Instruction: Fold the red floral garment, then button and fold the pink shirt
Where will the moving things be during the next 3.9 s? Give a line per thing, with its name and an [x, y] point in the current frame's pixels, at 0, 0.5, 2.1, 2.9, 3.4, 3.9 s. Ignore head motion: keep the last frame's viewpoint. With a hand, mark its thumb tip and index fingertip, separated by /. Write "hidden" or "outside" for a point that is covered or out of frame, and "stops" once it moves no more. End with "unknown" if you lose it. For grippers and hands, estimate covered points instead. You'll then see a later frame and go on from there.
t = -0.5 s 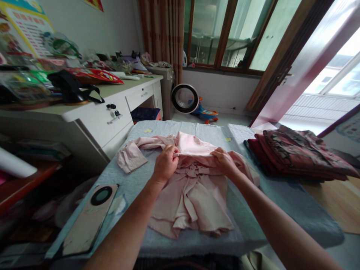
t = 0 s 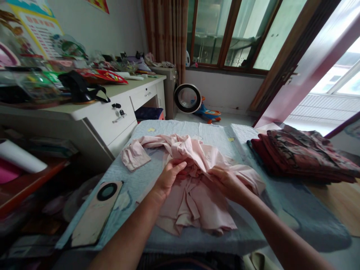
pink shirt: [192, 174] [196, 179] [194, 179] [197, 170] [198, 172] [203, 171]
left hand: [185, 162]/[181, 160] [189, 178]/[186, 156] [171, 183]/[177, 168] [178, 153]/[178, 151] unknown
right hand: [209, 176]/[207, 181] [200, 157]/[194, 160] [209, 152]/[199, 145] [221, 146]/[220, 147] [218, 171]/[214, 153] [212, 166]/[213, 159]

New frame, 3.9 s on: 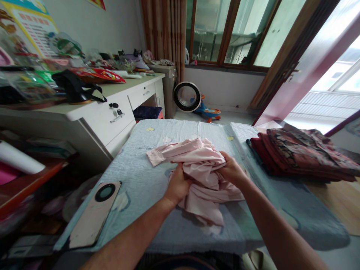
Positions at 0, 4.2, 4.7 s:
pink shirt: [201, 171] [188, 151] [191, 147]

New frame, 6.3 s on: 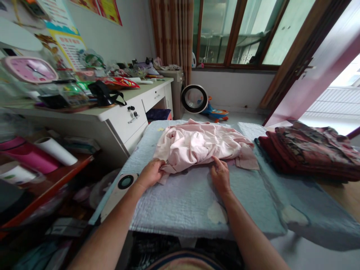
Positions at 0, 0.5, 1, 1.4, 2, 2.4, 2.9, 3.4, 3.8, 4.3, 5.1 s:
pink shirt: [200, 145] [197, 146] [198, 147] [197, 149] [197, 150] [197, 151] [198, 154] [198, 155] [199, 156] [199, 154] [199, 159]
left hand: [165, 170]/[168, 168] [166, 170]/[171, 157] [177, 163]/[180, 163] unknown
right hand: [214, 167]/[211, 156] [221, 165]/[221, 155] [226, 162]/[233, 158] [224, 160]/[230, 157] [230, 162]/[230, 160] [229, 161]/[232, 158] [227, 176]/[232, 156] [230, 175]/[230, 163] [226, 184]/[226, 175] [230, 182]/[226, 178] [212, 196]/[209, 191]

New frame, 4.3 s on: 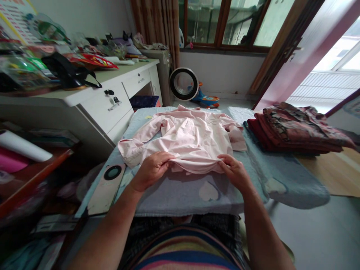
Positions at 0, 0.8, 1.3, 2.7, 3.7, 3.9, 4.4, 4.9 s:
pink shirt: [189, 138] [189, 144] [190, 142] [191, 141] [192, 144] [193, 144] [192, 146] [192, 148]
left hand: [172, 163]/[177, 161] [184, 180]/[187, 177] [184, 157]/[186, 158] [177, 191]/[183, 177] [182, 185]/[189, 182] [188, 191]/[193, 189] [193, 202]/[195, 197] [191, 199]/[194, 199]
right hand: [219, 163]/[216, 160] [203, 177]/[200, 173] [205, 170]/[203, 162] [212, 181]/[202, 168] [189, 191]/[185, 192] [194, 195]/[189, 196] [234, 172]/[237, 168] [255, 175]/[249, 169]

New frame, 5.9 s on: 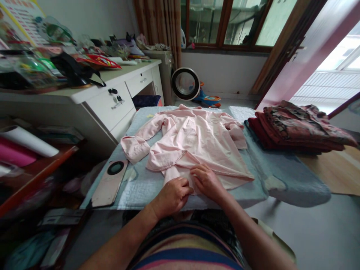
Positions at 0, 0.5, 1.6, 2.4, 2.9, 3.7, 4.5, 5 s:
left hand: [189, 196]/[193, 196] [153, 170]/[149, 153] [153, 164]/[152, 156] [146, 158]/[149, 153] [130, 168]/[135, 158] [128, 165]/[135, 156] [155, 172]/[165, 159] [189, 189]/[189, 181]
right hand: [195, 178]/[190, 178] [191, 181]/[187, 176] [193, 179]/[191, 168] [189, 182]/[188, 169] [189, 183]/[189, 170] [189, 183]/[188, 170] [190, 183]/[189, 169] [194, 175]/[192, 164]

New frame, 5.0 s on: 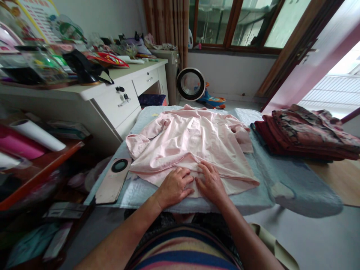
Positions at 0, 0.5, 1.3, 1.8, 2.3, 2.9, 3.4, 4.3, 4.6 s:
left hand: [192, 191]/[193, 183] [194, 185]/[195, 186] [197, 180]/[197, 181] stops
right hand: [198, 177]/[197, 166] [201, 175]/[197, 168] [201, 172]/[199, 173] [202, 172]/[200, 173] [201, 171]/[199, 173] [203, 171]/[200, 170] [202, 170]/[200, 173] [200, 167]/[200, 170] [199, 167]/[198, 169]

